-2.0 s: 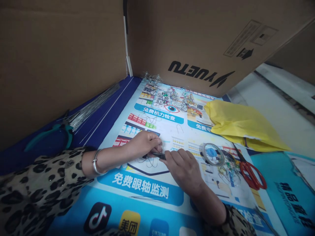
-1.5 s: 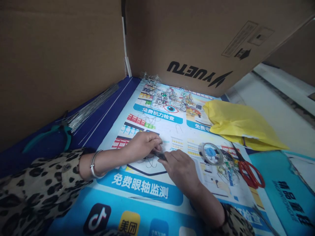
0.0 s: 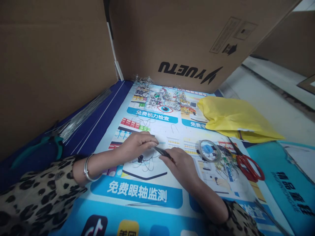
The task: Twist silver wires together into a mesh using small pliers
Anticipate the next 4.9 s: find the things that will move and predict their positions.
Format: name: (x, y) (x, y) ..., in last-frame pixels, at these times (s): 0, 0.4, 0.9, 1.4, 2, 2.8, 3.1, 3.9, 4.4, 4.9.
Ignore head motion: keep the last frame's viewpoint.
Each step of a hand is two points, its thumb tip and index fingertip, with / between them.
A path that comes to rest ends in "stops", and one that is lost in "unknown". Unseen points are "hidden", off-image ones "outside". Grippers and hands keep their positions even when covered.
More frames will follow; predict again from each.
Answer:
small dark needle-nose pliers: (164, 153) (167, 150) (167, 150) (167, 151) (166, 151) (164, 144) (165, 147) (162, 144) stops
left hand: (155, 143)/(158, 146) (154, 141)/(154, 144) (155, 141)/(154, 142) (155, 143)/(158, 143) (156, 144)/(157, 140) (141, 134)/(143, 133) (142, 136)/(143, 134) (143, 136)/(142, 138) stops
right hand: (161, 156)/(164, 156) (163, 153)/(167, 157) (164, 153)/(167, 158) (163, 153)/(165, 156) (163, 153)/(165, 157) (161, 148)/(164, 149) (162, 150)/(166, 152) (160, 148)/(164, 148) stops

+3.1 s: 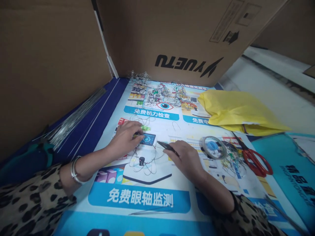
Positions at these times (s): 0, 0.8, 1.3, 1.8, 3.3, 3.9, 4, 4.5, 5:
silver wire mesh ring: (147, 159) (147, 159) (147, 159) (144, 165) stops
left hand: (142, 136)/(143, 135) (143, 136)/(142, 139) (143, 136)/(143, 139) (144, 137)/(143, 139) (143, 138)/(143, 139) (150, 143)/(152, 139) (151, 145)/(154, 138) (150, 143)/(153, 143) (149, 142)/(153, 143)
right hand: (165, 150)/(169, 152) (162, 148)/(166, 148) (162, 148)/(166, 149) (161, 148)/(164, 148) (160, 151)/(164, 150) (159, 150)/(163, 150) (159, 150)/(163, 150) (160, 151)/(163, 149) (170, 150)/(170, 146)

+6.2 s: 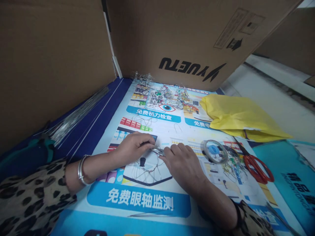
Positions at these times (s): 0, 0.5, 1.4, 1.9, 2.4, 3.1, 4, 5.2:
left hand: (153, 145)/(154, 148) (152, 144)/(153, 148) (151, 144)/(152, 148) (151, 145)/(152, 148) (150, 145)/(152, 148) (150, 145)/(150, 148) (149, 145)/(150, 148) (146, 147)/(147, 148)
right hand: (162, 156)/(166, 155) (163, 156)/(166, 156) (163, 156)/(166, 157) (164, 156)/(167, 158) (163, 157)/(166, 158) (163, 158)/(166, 161) (162, 159)/(165, 160) (167, 160)/(167, 163)

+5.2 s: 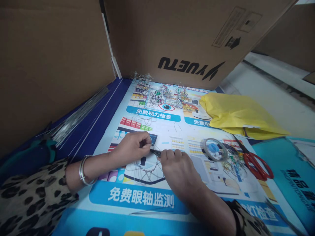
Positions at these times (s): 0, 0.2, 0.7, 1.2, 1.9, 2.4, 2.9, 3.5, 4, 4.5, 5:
small dark needle-nose pliers: (158, 153) (159, 153) (158, 153) (158, 152) (158, 150) (158, 151) (157, 154) (158, 155) (167, 161) (165, 154) (173, 158)
right hand: (167, 158)/(168, 161) (167, 158)/(168, 160) (166, 158)/(166, 160) (166, 158)/(166, 160) (167, 154)/(167, 158) (163, 155)/(166, 156) (161, 158)/(164, 158) (162, 159)/(166, 159) (169, 165)/(173, 166) (167, 158)/(171, 157) (175, 161)/(180, 164)

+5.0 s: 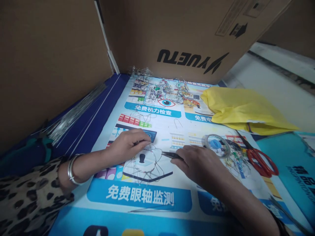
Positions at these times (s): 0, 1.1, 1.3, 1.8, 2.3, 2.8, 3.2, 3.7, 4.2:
small dark needle-nose pliers: (173, 155) (174, 156) (172, 156) (167, 153) (166, 149) (165, 149) (162, 155) (159, 158) (158, 158)
left hand: (148, 142)/(150, 144) (148, 143)/(151, 146) (148, 143)/(151, 146) (149, 147)/(153, 148) (147, 143)/(149, 146) (144, 145)/(147, 149) (144, 147)/(145, 150) (141, 146)/(143, 149) (139, 146)/(141, 150)
right hand: (175, 158)/(181, 161) (176, 159)/(185, 164) (174, 158)/(181, 163) (168, 156)/(175, 159) (167, 154)/(173, 156) (167, 153)/(173, 154) (162, 160)/(169, 160) (161, 162)/(165, 162) (160, 163)/(166, 164)

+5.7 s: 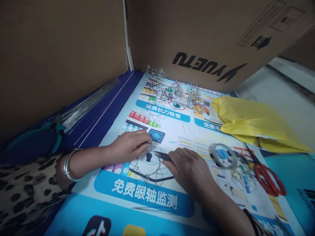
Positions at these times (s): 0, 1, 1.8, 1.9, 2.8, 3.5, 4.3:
small dark needle-nose pliers: (165, 157) (164, 156) (164, 156) (164, 156) (165, 156) (165, 157) (169, 150)
left hand: (149, 144)/(150, 147) (150, 149)/(150, 150) (150, 149)/(151, 151) (150, 148)/(151, 151) (149, 148)/(151, 151) (150, 148)/(151, 152) (144, 131)/(149, 126)
right hand: (166, 161)/(172, 163) (164, 161)/(170, 163) (164, 161)/(170, 163) (164, 161)/(170, 163) (165, 159)/(171, 161) (166, 161)/(171, 164) (167, 152)/(171, 154)

